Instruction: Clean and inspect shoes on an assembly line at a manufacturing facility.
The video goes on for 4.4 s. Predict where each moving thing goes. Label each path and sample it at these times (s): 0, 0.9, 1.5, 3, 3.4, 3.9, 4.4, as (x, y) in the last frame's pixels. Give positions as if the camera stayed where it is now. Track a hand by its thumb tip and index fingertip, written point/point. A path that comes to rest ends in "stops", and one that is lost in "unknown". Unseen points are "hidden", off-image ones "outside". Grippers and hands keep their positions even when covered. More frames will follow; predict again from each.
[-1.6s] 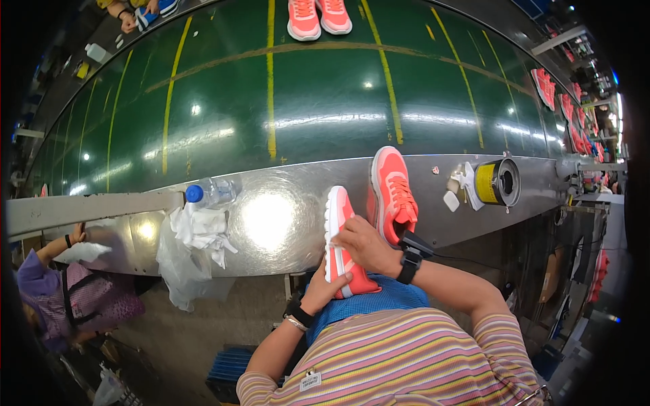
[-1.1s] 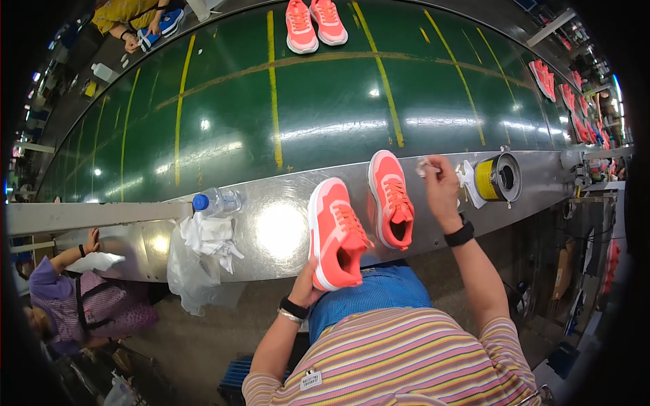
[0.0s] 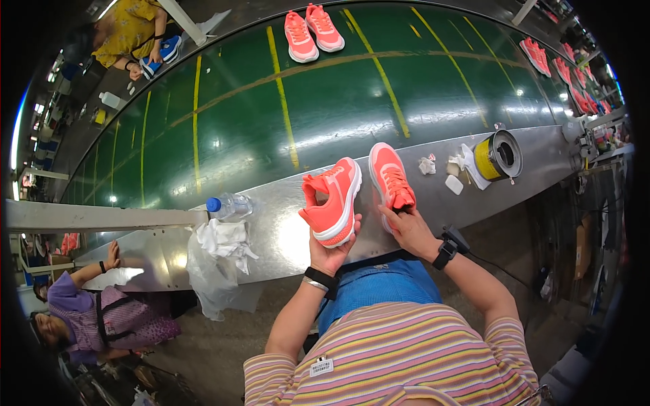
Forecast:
coral pink sneaker with white sole: (333, 202) (311, 208) (300, 209) (297, 216) stops
small white wiping cloth: (428, 164) (432, 166) (503, 160) (337, 214) (332, 221) (321, 207) (309, 205)
left hand: (314, 216)/(346, 208) (299, 243)/(290, 238) (312, 245)/(300, 235) (325, 235)/(324, 230) (326, 237)/(324, 233) (331, 234)/(327, 235) (330, 240)/(327, 237)
right hand: (394, 228)/(382, 207) (429, 173)/(427, 166) (503, 164)/(504, 160) (337, 216)/(336, 213) (337, 225)/(336, 222) (321, 212)/(322, 210) (313, 208)/(315, 207)

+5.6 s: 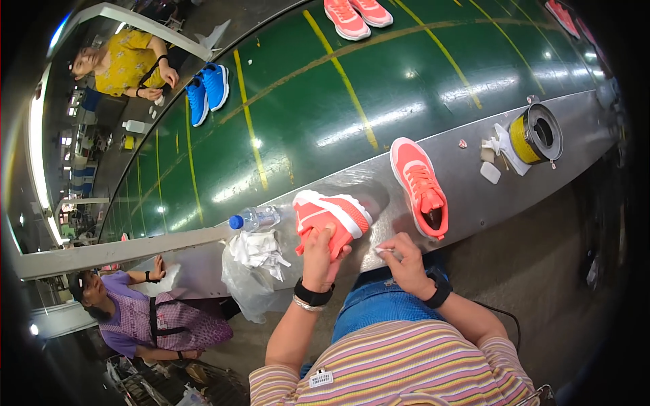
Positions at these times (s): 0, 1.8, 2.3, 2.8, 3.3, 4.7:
coral pink sneaker with white sole: (330, 220) (322, 232) (322, 235) (313, 232) (332, 233) (384, 188)
coral pink sneaker with white sole: (419, 188) (419, 188) (419, 188) (419, 188) (419, 188) (415, 175)
small white wiping cloth: (381, 251) (359, 260) (359, 257) (354, 229) (377, 222) (533, 250)
left hand: (329, 225)/(333, 219) (341, 248)/(343, 239) (335, 247)/(339, 237) (339, 248)/(341, 239) (336, 241)/(342, 230) (399, 201)/(379, 198)
right hand: (380, 254)/(379, 250) (360, 260)/(358, 258) (361, 260)/(359, 255) (359, 231)/(359, 226) (381, 222)/(378, 213) (536, 246)/(535, 240)

